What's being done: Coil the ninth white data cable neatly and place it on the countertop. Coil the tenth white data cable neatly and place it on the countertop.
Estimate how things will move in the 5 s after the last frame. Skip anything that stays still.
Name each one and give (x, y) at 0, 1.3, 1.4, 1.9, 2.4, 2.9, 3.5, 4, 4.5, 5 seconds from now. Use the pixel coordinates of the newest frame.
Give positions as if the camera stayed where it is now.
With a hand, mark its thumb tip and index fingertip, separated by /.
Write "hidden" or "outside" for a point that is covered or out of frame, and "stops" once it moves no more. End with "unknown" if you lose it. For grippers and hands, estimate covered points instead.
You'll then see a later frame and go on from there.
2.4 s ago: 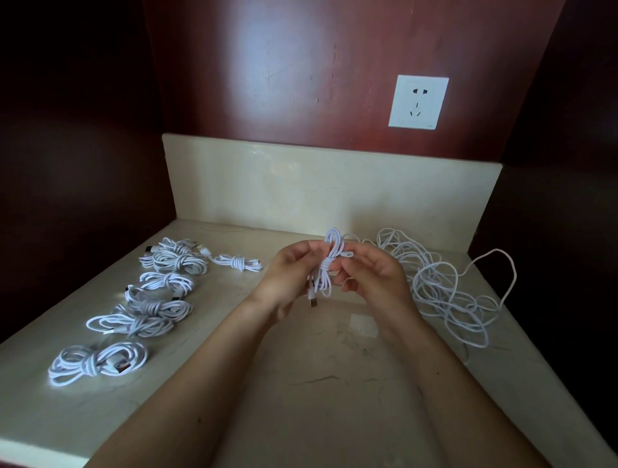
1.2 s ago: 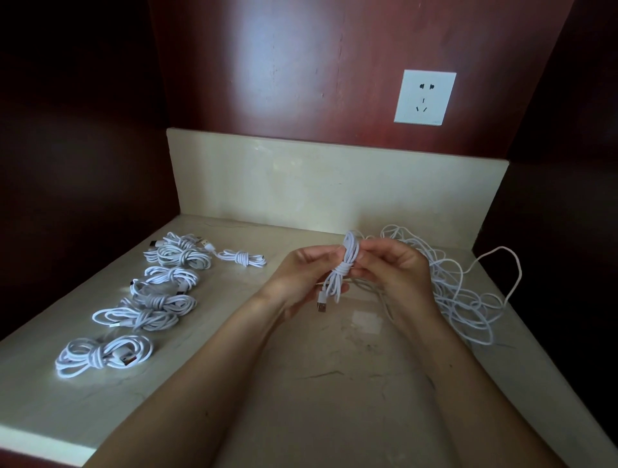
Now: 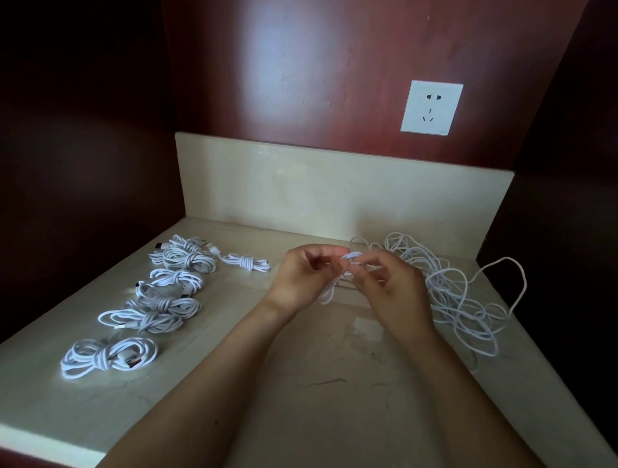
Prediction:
coiled white data cable: (343, 267) (232, 275) (237, 279) (253, 279) (273, 279) stops
white data cable: hidden hidden hidden hidden hidden (393, 292) (347, 258) (351, 241) (358, 281) (331, 255)
left hand: (341, 262)/(345, 250) (237, 281)/(253, 266) (240, 270)/(254, 264) (305, 274)/(313, 262) (371, 288)/(387, 281) (374, 283)/(379, 276) (340, 242)/(348, 263) (315, 226)/(330, 239) (367, 271)/(377, 298) (315, 228)/(332, 240)
right hand: (349, 264)/(353, 265) (286, 287)/(279, 277) (291, 291)/(283, 281) (341, 300)/(332, 300) (414, 312)/(390, 285) (416, 305)/(394, 284) (353, 265)/(345, 265) (388, 251)/(383, 253) (379, 262)/(375, 261) (347, 281)/(340, 277)

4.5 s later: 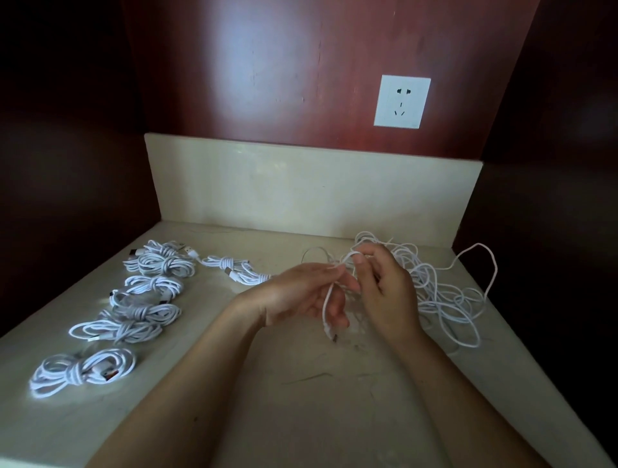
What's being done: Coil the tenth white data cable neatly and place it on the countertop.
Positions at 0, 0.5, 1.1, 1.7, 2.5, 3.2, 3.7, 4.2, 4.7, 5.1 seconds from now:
white data cable: (338, 275) (311, 252) (257, 247) (315, 285) (313, 247) (249, 255) (308, 285) (324, 270) (300, 239) (266, 240)
left hand: (346, 265)/(357, 291) (294, 226)/(311, 236) (225, 208)/(253, 222) (310, 241)/(323, 271) (308, 231)/(335, 238) (237, 233)/(244, 239) (312, 244)/(321, 287) (335, 257)/(323, 290) (293, 220)/(321, 246) (253, 217)/(276, 233)
right hand: (358, 256)/(354, 254) (328, 276)/(321, 273) (328, 285)/(328, 291) (338, 266)/(333, 267) (346, 265)/(347, 263) (325, 287)/(329, 295) (331, 270)/(330, 273) (346, 268)/(344, 266) (355, 263)/(350, 269) (367, 282)/(359, 255)

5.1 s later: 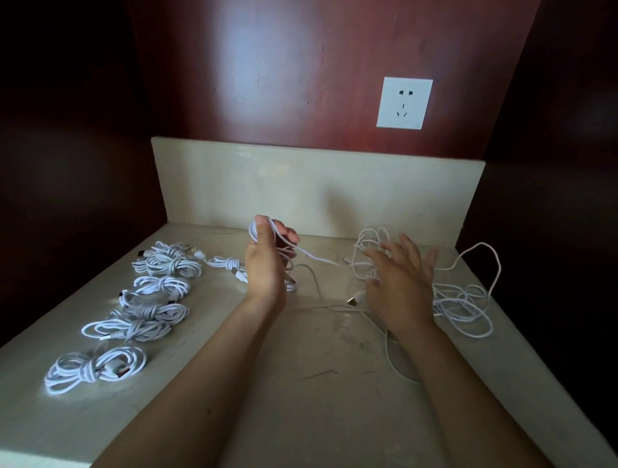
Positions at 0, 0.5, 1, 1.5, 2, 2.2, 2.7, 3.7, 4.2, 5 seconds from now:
white data cable: (272, 239) (284, 250) (278, 252) (322, 288) (328, 265) (323, 252) (295, 234) (283, 245) (282, 244) (267, 237)
left hand: (259, 217)/(282, 232) (266, 216)/(290, 221) (295, 247)/(294, 259) (333, 244)/(337, 294) (339, 253)/(342, 283) (330, 238)/(346, 256) (297, 219)/(324, 227) (278, 215)/(302, 218) (284, 217)/(292, 230) (290, 232)/(271, 224)
right hand: (372, 281)/(363, 254) (329, 277)/(330, 288) (332, 271)/(329, 278) (341, 265)/(342, 271) (350, 260)/(348, 263) (350, 258)/(347, 259) (356, 271)/(356, 278) (343, 287)/(338, 261) (327, 279)/(329, 290) (333, 275)/(338, 288)

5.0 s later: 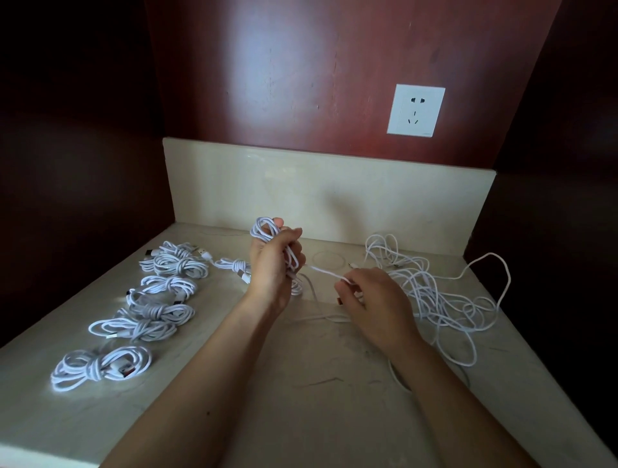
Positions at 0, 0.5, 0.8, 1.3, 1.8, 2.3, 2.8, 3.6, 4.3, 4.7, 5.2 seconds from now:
white data cable: (275, 241) (262, 238) (302, 261) (328, 287) (336, 263) (298, 243) (280, 241) (282, 255) (307, 278) (325, 296) (309, 246)
left hand: (298, 236)/(280, 228) (278, 229)/(267, 224) (317, 253)/(319, 265) (361, 282)/(338, 297) (349, 258)/(343, 275) (302, 227)/(322, 246) (280, 223)/(302, 239) (274, 218)/(287, 237) (315, 252)/(315, 278) (350, 256)/(339, 300) (318, 228)/(339, 244)
right hand: (339, 281)/(345, 294) (343, 277)/(341, 285) (348, 270)/(341, 276) (352, 273)/(348, 275) (351, 271)/(359, 250) (352, 269)/(359, 265) (341, 270)/(349, 247) (362, 288)/(356, 281) (335, 274)/(334, 280) (348, 269)/(345, 273) (345, 282)/(338, 278)

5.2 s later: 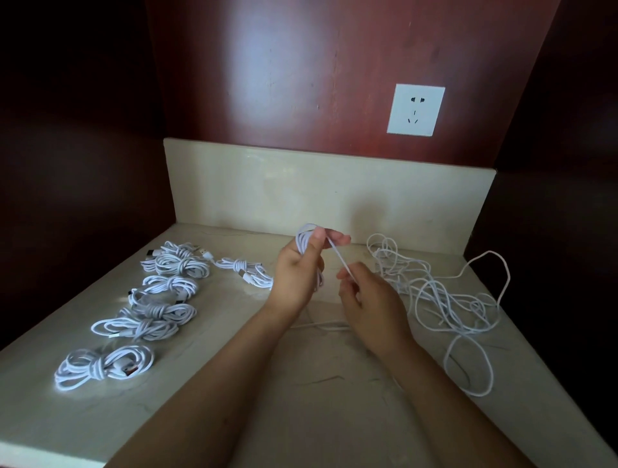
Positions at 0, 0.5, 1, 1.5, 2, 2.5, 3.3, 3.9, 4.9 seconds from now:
white data cable: (310, 245) (287, 253) (284, 247) (319, 284) (321, 269) (313, 276) (301, 273) (311, 275) (351, 288)
left hand: (319, 227)/(340, 243) (271, 214)/(288, 233) (282, 216)/(297, 232) (345, 263)/(339, 285) (345, 251)/(340, 265) (324, 243)/(318, 259) (312, 237)/(310, 250) (339, 259)/(329, 266) (357, 307)/(368, 295)
right hand: (346, 281)/(339, 277) (368, 293)/(370, 274) (318, 301)/(317, 303) (351, 271)/(353, 282) (375, 266)/(367, 270) (366, 272)/(361, 276) (322, 312)/(323, 318) (363, 290)/(369, 281) (344, 286)/(343, 274)

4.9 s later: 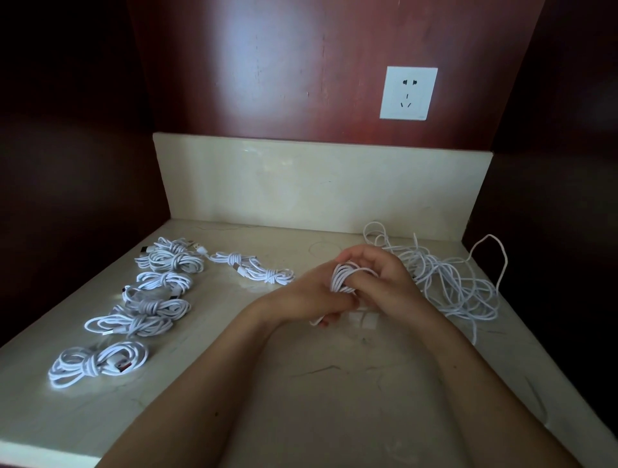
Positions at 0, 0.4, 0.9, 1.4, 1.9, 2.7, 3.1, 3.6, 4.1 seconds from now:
white data cable: (344, 278) (343, 278) (348, 260) (341, 260) (338, 285) (319, 269) (344, 280) (336, 258) (335, 281)
left hand: (351, 297)/(362, 284) (340, 300)/(346, 300) (353, 267)/(348, 254) (327, 231)/(315, 258) (340, 259)/(318, 278) (330, 238)/(311, 258) (338, 237)/(330, 269) (313, 219)/(316, 250) (339, 244)/(318, 272)
right hand: (337, 276)/(336, 264) (335, 279)/(332, 263) (360, 243)/(355, 240) (350, 250)/(355, 249) (346, 257)/(354, 262) (321, 271)/(316, 279) (345, 257)/(343, 260) (328, 269)/(318, 282) (348, 252)/(342, 265)

